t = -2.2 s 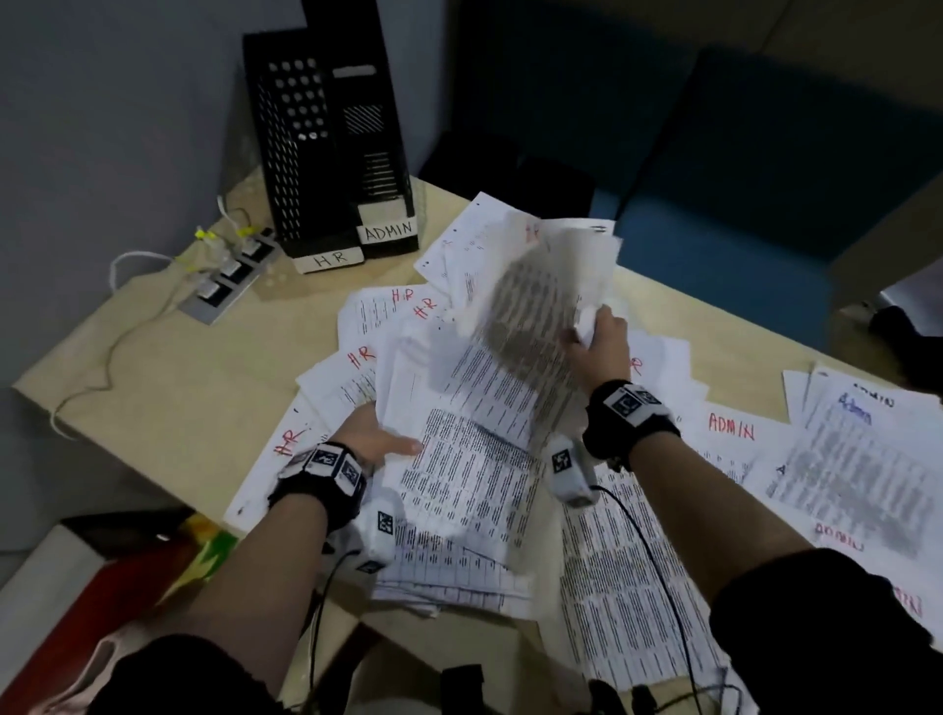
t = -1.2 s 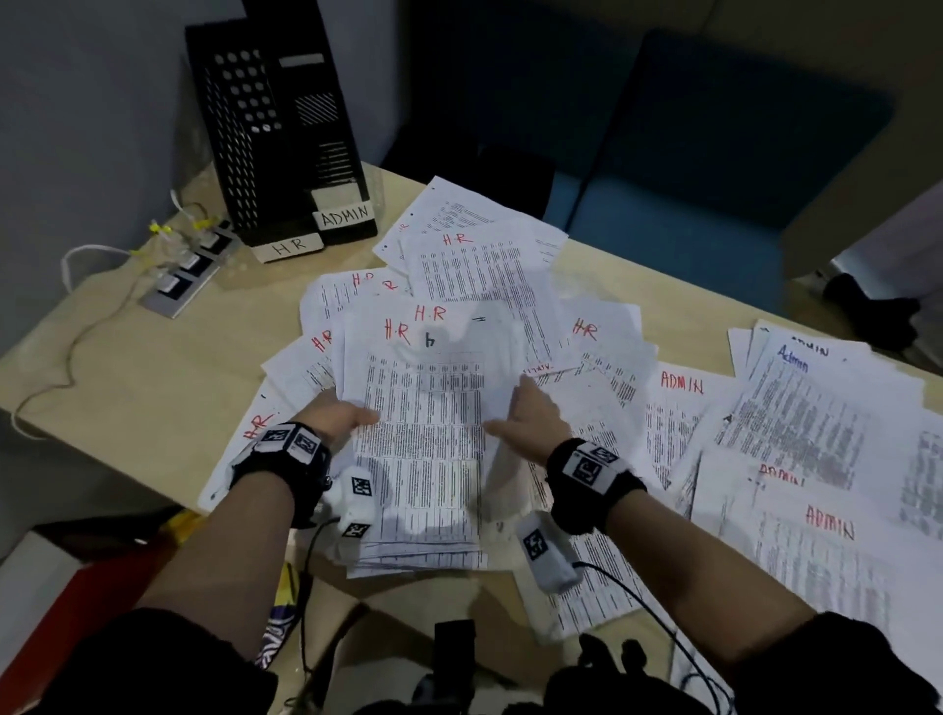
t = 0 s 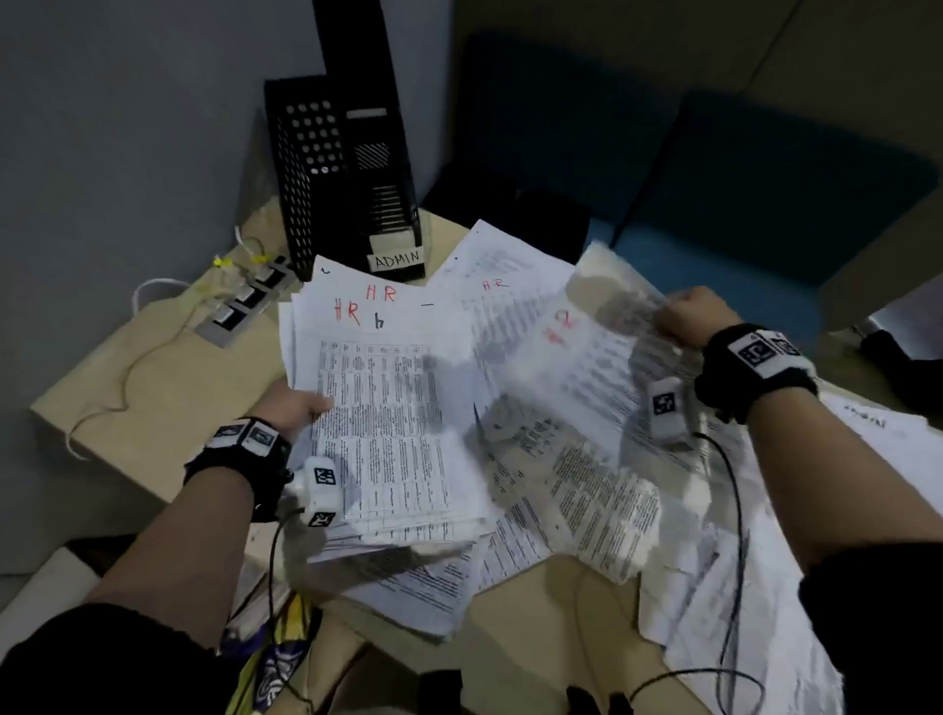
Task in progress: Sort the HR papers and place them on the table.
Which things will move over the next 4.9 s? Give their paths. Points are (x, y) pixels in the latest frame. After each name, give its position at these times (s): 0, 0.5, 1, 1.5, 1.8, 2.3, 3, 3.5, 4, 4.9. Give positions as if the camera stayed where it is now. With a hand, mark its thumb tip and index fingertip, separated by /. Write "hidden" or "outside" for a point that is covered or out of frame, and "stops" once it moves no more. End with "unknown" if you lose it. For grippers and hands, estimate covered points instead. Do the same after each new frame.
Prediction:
thick stack of HR papers: (386, 413) (392, 422) (392, 432) (390, 429) (389, 414) (389, 427) (384, 416) (372, 430) (383, 423) (413, 443)
small bunch of HR sheets: (597, 354) (543, 359) (538, 380) (598, 345) (565, 309) (530, 320) (575, 236) (515, 406) (568, 353) hidden
left hand: (333, 402)/(332, 390) (339, 413)/(334, 398) (342, 417)/(339, 400) (342, 412)/(336, 409) (340, 402)/(335, 389) (340, 409)/(325, 414) (336, 405)/(328, 405) (319, 427)/(305, 408) (338, 412)/(308, 413) (390, 419)/(367, 423)
right hand: (666, 319)/(670, 329) (571, 330)/(597, 319) (587, 349)/(597, 347) (664, 349)/(658, 347) (631, 292)/(624, 301) (552, 301)/(576, 279) (650, 234)/(636, 226) (550, 383)/(568, 367) (629, 316)/(621, 320) (461, 460)/(497, 418)

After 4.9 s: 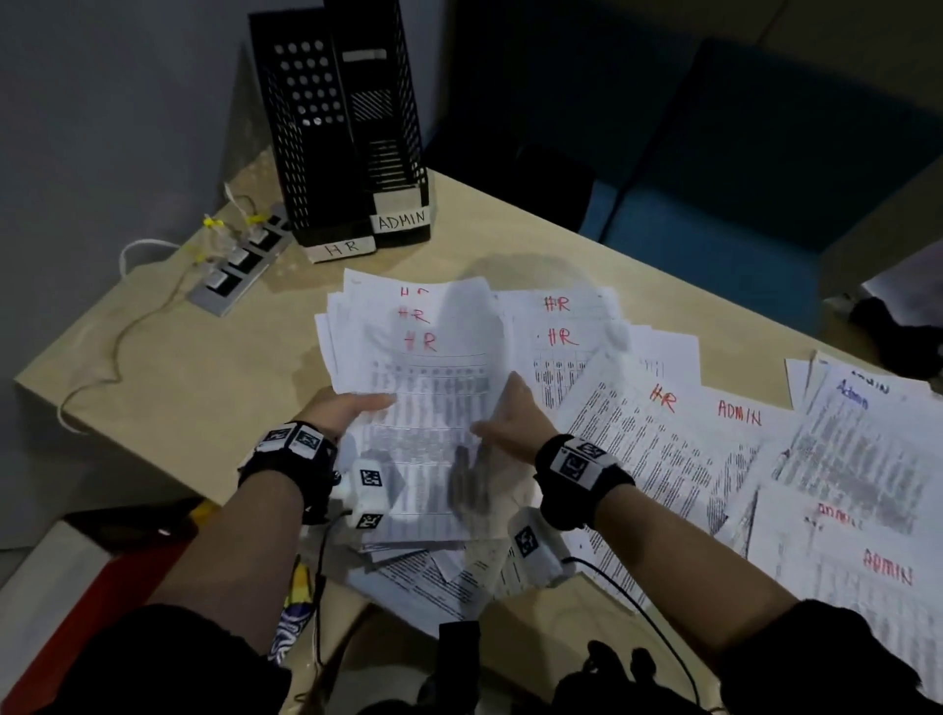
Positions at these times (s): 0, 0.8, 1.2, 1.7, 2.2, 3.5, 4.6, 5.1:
thick stack of HR papers: (424, 413) (391, 374) (402, 375) (357, 366) (278, 428) (378, 395) stops
small bunch of HR sheets: (634, 442) (600, 406) (612, 424) (646, 325) (493, 396) (581, 384) (556, 334) (547, 337)
left hand: (402, 388)/(374, 392) (344, 374)/(327, 358) (351, 374)/(332, 362) (319, 371)/(291, 373) (233, 433)/(202, 444) (330, 390)/(319, 379) stops
right hand: (474, 429)/(508, 387) (589, 406)/(619, 387) (646, 437)/(654, 440) (726, 321)/(713, 313) (538, 363)/(547, 365) (671, 353)/(652, 344) (607, 309)/(636, 279) (602, 305)/(605, 299)

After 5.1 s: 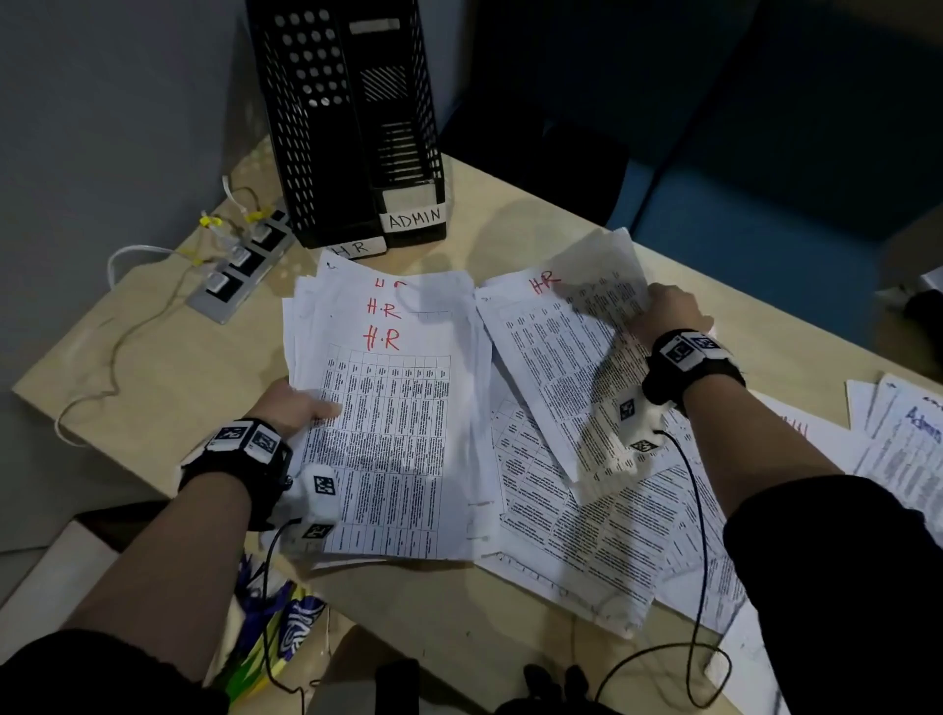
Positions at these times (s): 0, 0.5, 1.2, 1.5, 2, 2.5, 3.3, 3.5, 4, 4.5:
thick stack of HR papers: (386, 417) (381, 419) (406, 390) (448, 298) (510, 366) (472, 440) (503, 421) (499, 418) (498, 427) (487, 410)
small bunch of HR sheets: (575, 354) (656, 244) (747, 145) (766, 102) (901, 57) (597, 303) (797, 205) (830, 228) (536, 391) hidden
left hand: (336, 412)/(329, 399) (333, 412)/(329, 403) (347, 382)/(339, 363) (397, 292)/(371, 272) (458, 342)/(445, 313) (465, 368)/(440, 368) (442, 399)/(427, 381) (441, 380)/(411, 372) (438, 333)/(446, 349) (457, 403)/(429, 378)
right hand: (638, 317)/(641, 310) (776, 199)/(748, 176) outside/(908, 76) outside outside (688, 290)/(670, 278) (884, 243)/(865, 231) (801, 306)/(815, 321) (618, 378)/(611, 373) (543, 418)/(590, 389)

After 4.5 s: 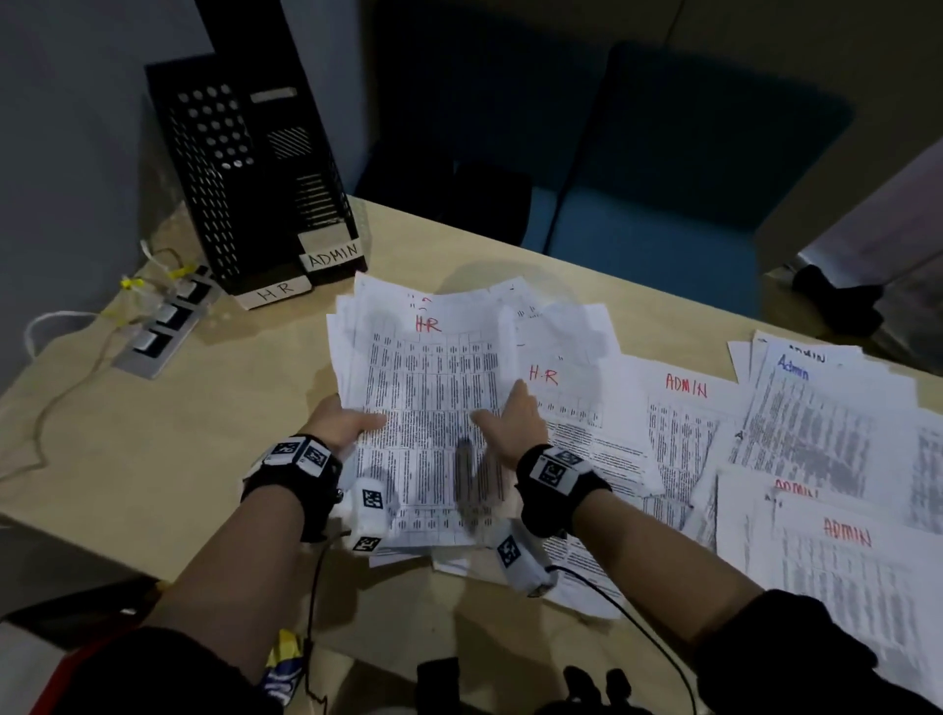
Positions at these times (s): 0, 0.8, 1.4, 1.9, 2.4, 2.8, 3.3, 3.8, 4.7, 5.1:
thick stack of HR papers: (424, 417) (346, 400) (350, 406) (347, 419) (359, 415) (392, 426) (411, 458) (409, 469) (407, 464) (416, 461)
small bunch of HR sheets: (589, 435) (530, 476) (536, 469) (524, 421) (551, 377) (581, 341) (458, 460) hidden hidden hidden
small bunch of HR sheets: hidden hidden hidden hidden hidden hidden (584, 389) (584, 389) (543, 394) (564, 405)
left hand: (394, 414)/(367, 399) (295, 418)/(291, 398) (297, 424)/(288, 409) (290, 434)/(279, 415) (307, 430)/(297, 413) (346, 439)/(336, 425) (349, 402)/(339, 419) (360, 445)/(338, 430) (357, 447)/(332, 440) (353, 450)/(336, 439)
right hand: (474, 414)/(515, 383) (583, 442)/(583, 446) (592, 441)/(595, 453) (561, 405)/(602, 383) (615, 344)/(609, 348) (665, 341)/(656, 326) (516, 419)/(547, 390) (525, 409)/(545, 379) (541, 454)/(537, 413) (547, 410)/(590, 381)

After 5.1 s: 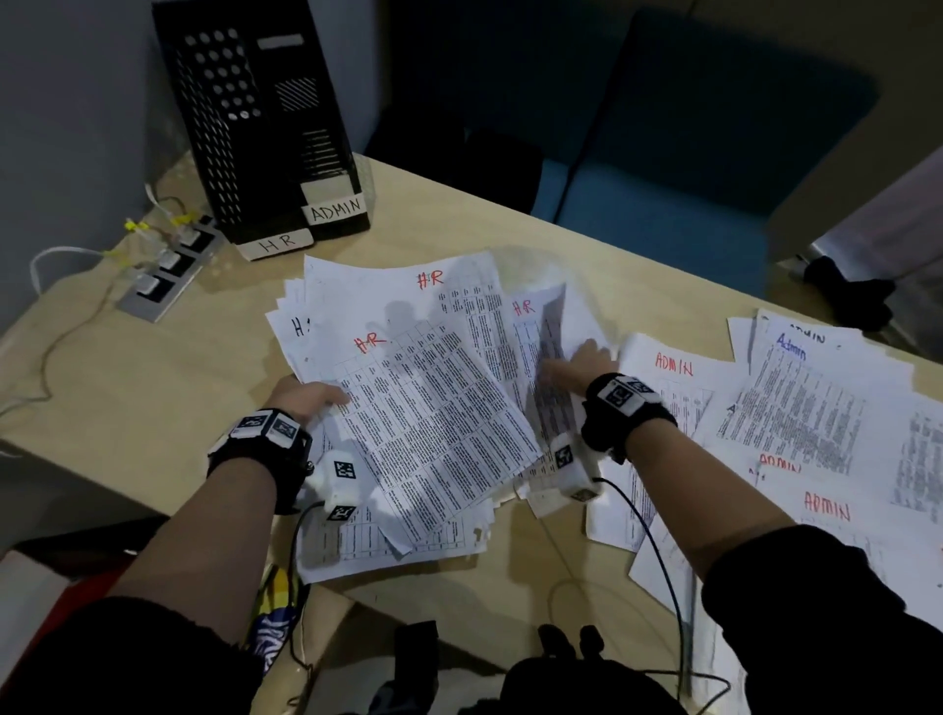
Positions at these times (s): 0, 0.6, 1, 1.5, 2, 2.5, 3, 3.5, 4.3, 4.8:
thick stack of HR papers: (410, 417) (411, 415) (415, 413) (406, 418) (398, 435) (403, 411) (404, 408) (393, 422) (402, 398) (408, 416)
small bunch of HR sheets: (557, 369) (570, 329) (620, 184) (518, 272) (411, 213) (521, 140) (601, 111) (479, 317) hidden hidden
left hand: (348, 402)/(332, 391) (355, 400)/(328, 391) (354, 357)/(320, 378) (351, 362)/(322, 377) (287, 298)/(313, 324) (320, 300)/(338, 321) (304, 294)/(334, 323) (290, 292)/(345, 342) (368, 354)/(357, 357) (366, 351)/(353, 356)
right hand: (540, 373)/(585, 349) (605, 308)/(614, 320) (666, 204)/(661, 210) (580, 257)/(572, 262) (479, 203)/(462, 201) (574, 159)/(572, 144) (657, 145)/(674, 137) (530, 288)/(521, 295) (476, 329)/(482, 306) (489, 381)/(509, 384)

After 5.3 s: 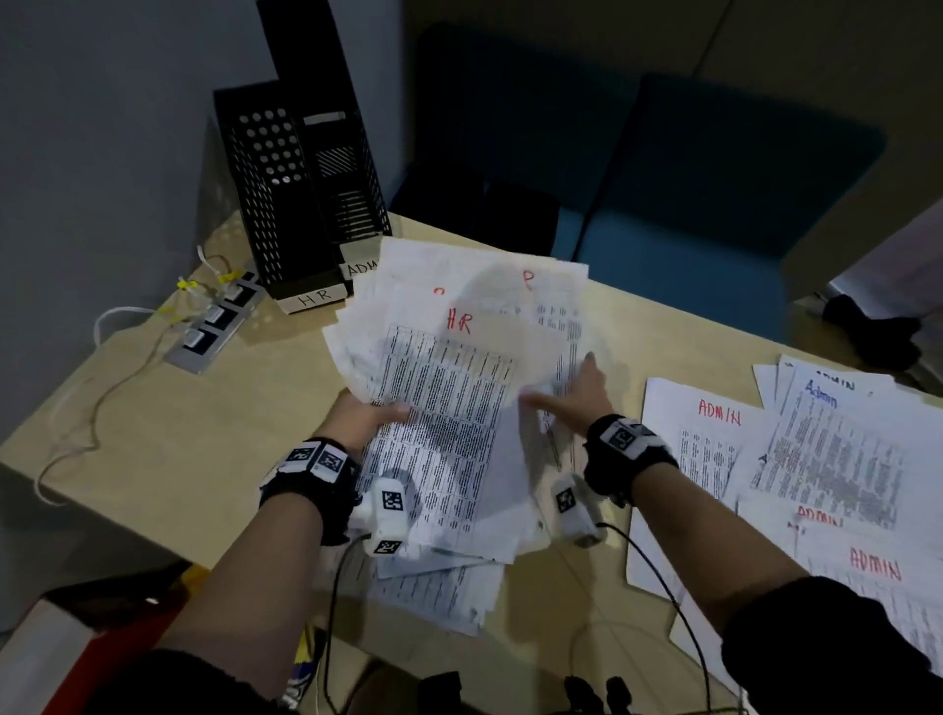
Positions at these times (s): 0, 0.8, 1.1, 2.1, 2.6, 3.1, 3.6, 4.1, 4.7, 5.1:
thick stack of HR papers: (457, 420) (524, 272) (518, 291) (476, 270) (471, 284) (468, 285) (465, 307) (432, 393) (424, 404) (428, 404)
left hand: (410, 408)/(398, 399) (479, 310)/(447, 286) (459, 311)/(443, 283) (432, 285)/(401, 260) (427, 284)/(395, 275) (428, 295)/(411, 295) (414, 282)/(379, 298) (399, 368)/(381, 390) (386, 376)/(311, 371) (387, 395)/(331, 385)
right hand: (516, 395)/(582, 354) (576, 311)/(592, 292) (586, 304)/(605, 285) (593, 260)/(586, 255) (588, 292)/(573, 296) (592, 252)/(574, 245) (598, 233)/(598, 257) (543, 354)/(536, 380) (520, 358)/(515, 357) (520, 407)/(521, 412)

